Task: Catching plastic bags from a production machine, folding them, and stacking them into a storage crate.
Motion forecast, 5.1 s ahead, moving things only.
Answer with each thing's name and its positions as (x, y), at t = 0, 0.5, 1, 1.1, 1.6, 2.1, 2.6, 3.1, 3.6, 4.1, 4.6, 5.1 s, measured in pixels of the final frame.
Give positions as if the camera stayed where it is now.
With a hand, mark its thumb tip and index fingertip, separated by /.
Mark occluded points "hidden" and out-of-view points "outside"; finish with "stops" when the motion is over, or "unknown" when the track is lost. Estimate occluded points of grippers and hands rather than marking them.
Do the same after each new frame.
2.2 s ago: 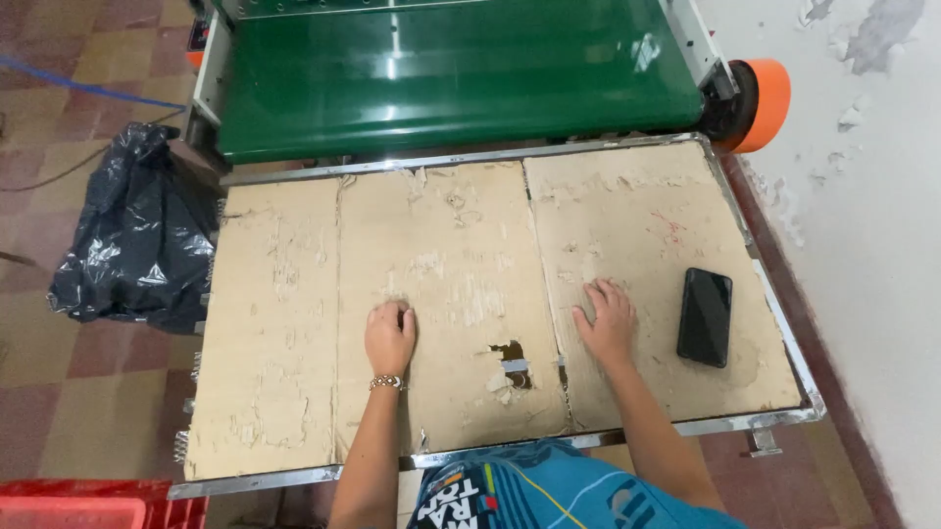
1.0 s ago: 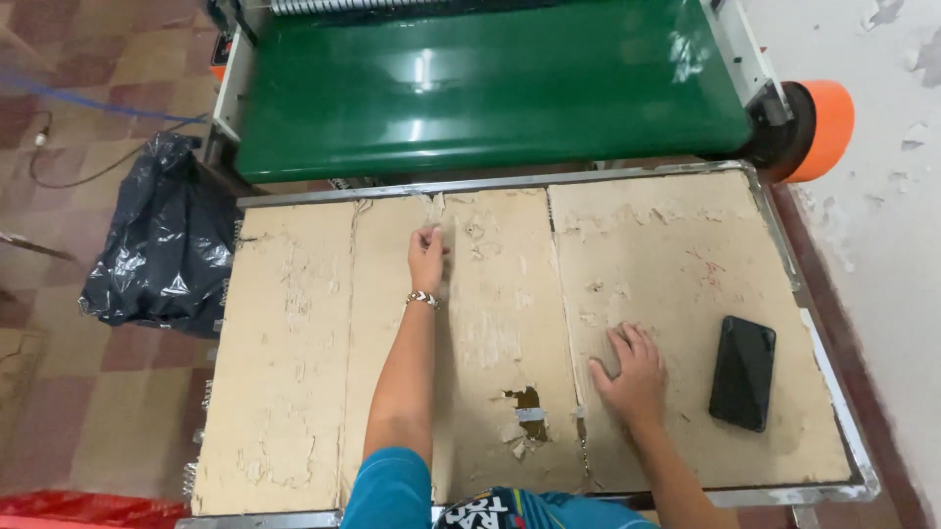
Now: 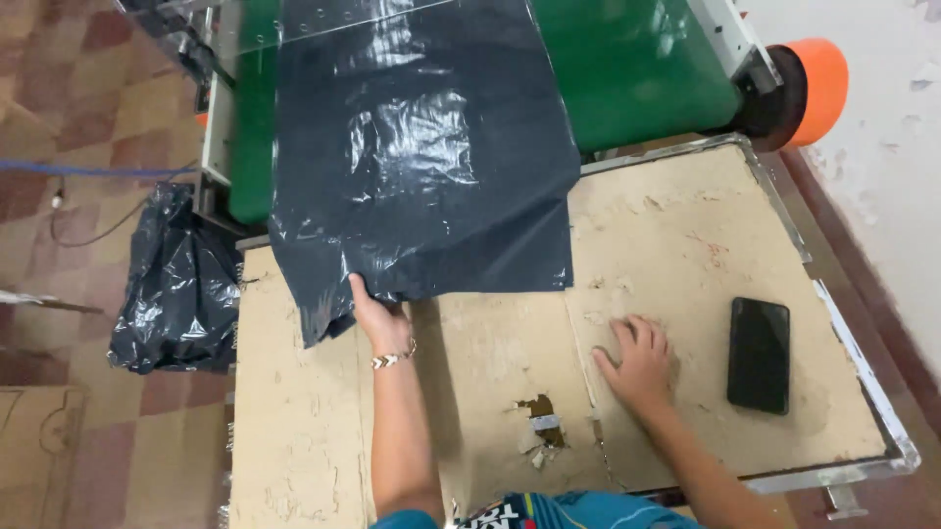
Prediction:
bunch of black plastic bags: (419, 154) (410, 337) (463, 458) (456, 393) (464, 279) (465, 286) (474, 326) (476, 314) (479, 298) (477, 298) (481, 325) (476, 339)
left hand: (352, 276)/(366, 266) outside outside (119, 386)/(136, 422) (323, 397)/(300, 407) (300, 459)/(304, 476) (304, 515)/(300, 514) (470, 295)/(448, 264) (467, 290)/(446, 260) (431, 265)/(420, 235) (356, 298)/(347, 302) (286, 290)/(282, 273)
right hand: (597, 350)/(614, 323) (611, 316)/(621, 295) outside (800, 509)/(782, 488) (641, 324)/(658, 312) (665, 397)/(683, 368) (684, 441)/(706, 406) (496, 345)/(485, 307) (567, 160)/(613, 146) (589, 163)/(604, 157) (610, 251)/(606, 247) (607, 239)/(585, 224)

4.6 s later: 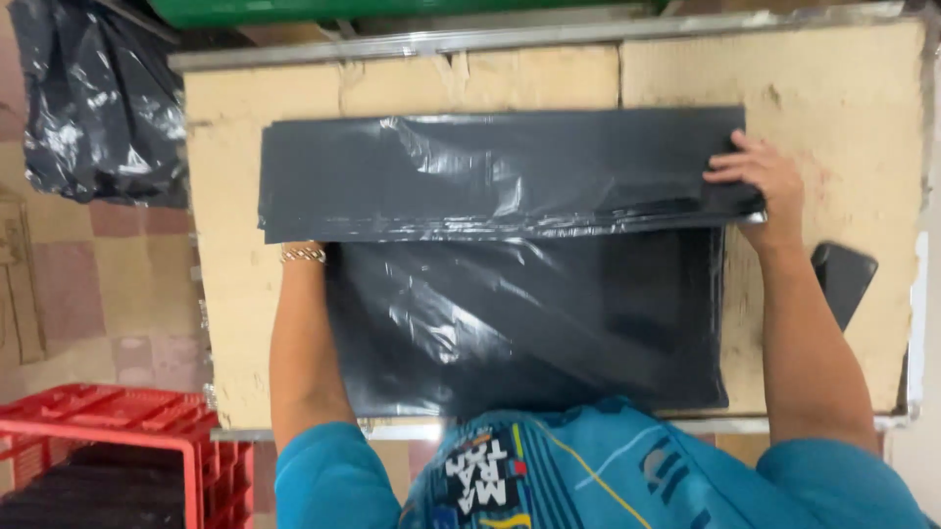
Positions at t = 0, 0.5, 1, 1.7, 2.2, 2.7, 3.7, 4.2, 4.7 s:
bunch of black plastic bags: (515, 250) (510, 272) (515, 280) (510, 305) (509, 305) (501, 308) (497, 309) (480, 386) (575, 335)
left hand: (350, 183)/(336, 182) (253, 168)/(243, 142) (329, 168)/(321, 149) (296, 363)/(292, 364) (474, 349)/(460, 311) (397, 311)/(339, 290) (381, 389)/(365, 357) (441, 493)/(415, 469) (465, 336)/(465, 329)
right hand: (718, 190)/(709, 179) (714, 167)/(690, 139) (680, 145)/(675, 115) (721, 328)/(727, 346) (509, 361)/(513, 313) (602, 295)/(655, 254) (471, 367)/(465, 324) (465, 429)/(449, 406) (558, 400)/(545, 396)

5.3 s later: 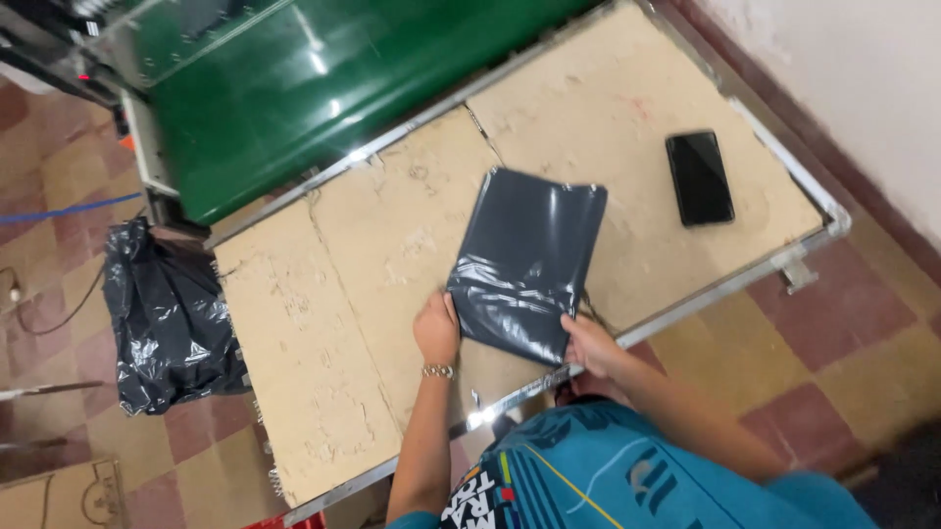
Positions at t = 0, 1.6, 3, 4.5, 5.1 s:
bunch of black plastic bags: (526, 264) outside hidden hidden hidden
left hand: (448, 293)/(445, 306) outside outside (396, 299)/(389, 305) (393, 300)/(388, 306)
right hand: (556, 313)/(552, 317) outside (377, 349)/(370, 324) (544, 240)/(544, 213) (542, 240)/(541, 214)

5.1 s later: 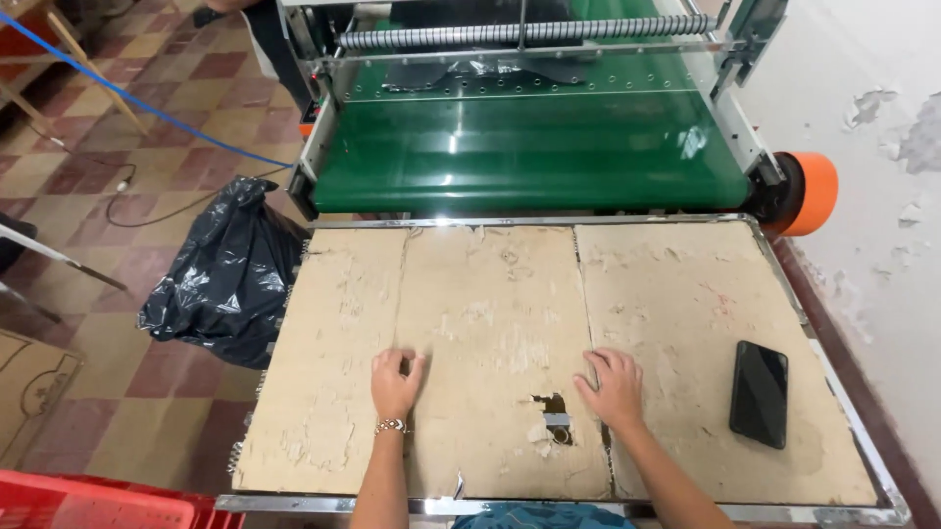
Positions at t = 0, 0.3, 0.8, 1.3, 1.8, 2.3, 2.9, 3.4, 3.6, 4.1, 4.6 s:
bunch of black plastic bags: (485, 44) (485, 44) (485, 44) (485, 44) (485, 44) (485, 44) (485, 44) (485, 44) (485, 44) (485, 44) (487, 163)
left hand: (422, 356)/(414, 359) (421, 355)/(414, 358) (422, 355)/(415, 362) (421, 356)/(415, 362) (421, 357)/(415, 362) (421, 356)/(417, 361) (421, 354)/(412, 358) (467, 286)/(467, 291) (479, 243)/(479, 252) (455, 202)/(465, 213) (427, 236)/(431, 244)
right hand: (575, 377)/(585, 354) (576, 376)/(585, 353) (576, 376)/(585, 354) (576, 375)/(585, 352) (577, 376)/(585, 355) (577, 375)/(585, 353) (576, 374)/(585, 353) (578, 378)/(586, 356) (578, 381)/(586, 358) (575, 381)/(582, 360) (603, 347)/(605, 333)

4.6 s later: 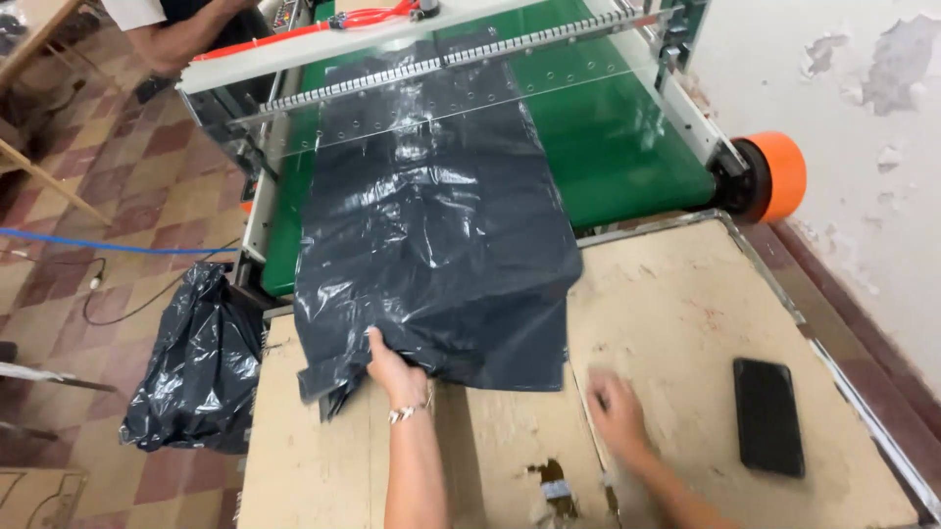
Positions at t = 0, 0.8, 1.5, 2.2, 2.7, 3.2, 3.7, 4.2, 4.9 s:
bunch of black plastic bags: (429, 220) (455, 480) (473, 343) (461, 359) (458, 384) (456, 409) (463, 384) (465, 343) (470, 341)
right hand: (589, 395)/(588, 378) outside (637, 369)/(649, 365) (659, 427)/(677, 413) (670, 456)/(684, 427) (613, 516)/(617, 474) (533, 460)/(530, 411) (468, 375)/(467, 341) (574, 238)/(588, 222)

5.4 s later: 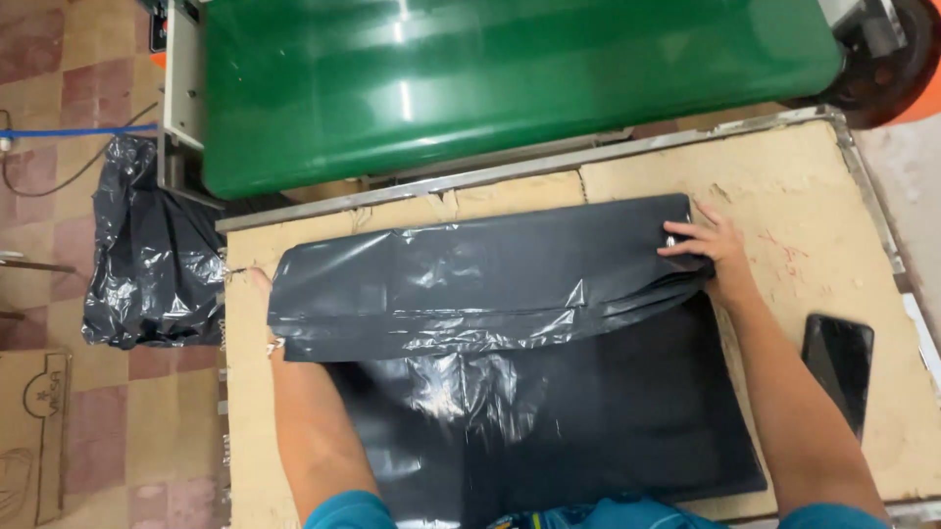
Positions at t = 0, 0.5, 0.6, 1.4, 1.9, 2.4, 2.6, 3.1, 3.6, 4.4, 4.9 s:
bunch of black plastic bags: (522, 360) (518, 370) (519, 374) (491, 354) (510, 442) (513, 421) (522, 433) (522, 427) (522, 411) (523, 447) (574, 427)
left hand: (282, 257)/(318, 255) (390, 264)/(374, 231) (380, 278)/(366, 246) (256, 291)/(249, 291) (312, 498)/(313, 507) outside/(345, 521) (484, 513)/(454, 467) (428, 470)/(369, 453) (477, 411)/(425, 383) outside (491, 407)/(511, 438)
right hand: (674, 253)/(661, 253) (595, 234)/(590, 206) (593, 249)/(593, 211) (686, 195)/(686, 183) (738, 414)/(736, 433) (696, 443)/(698, 430) (550, 485)/(549, 434) (619, 410)/(657, 365) (560, 360)/(577, 314) outside/(470, 491) (605, 458)/(575, 454)

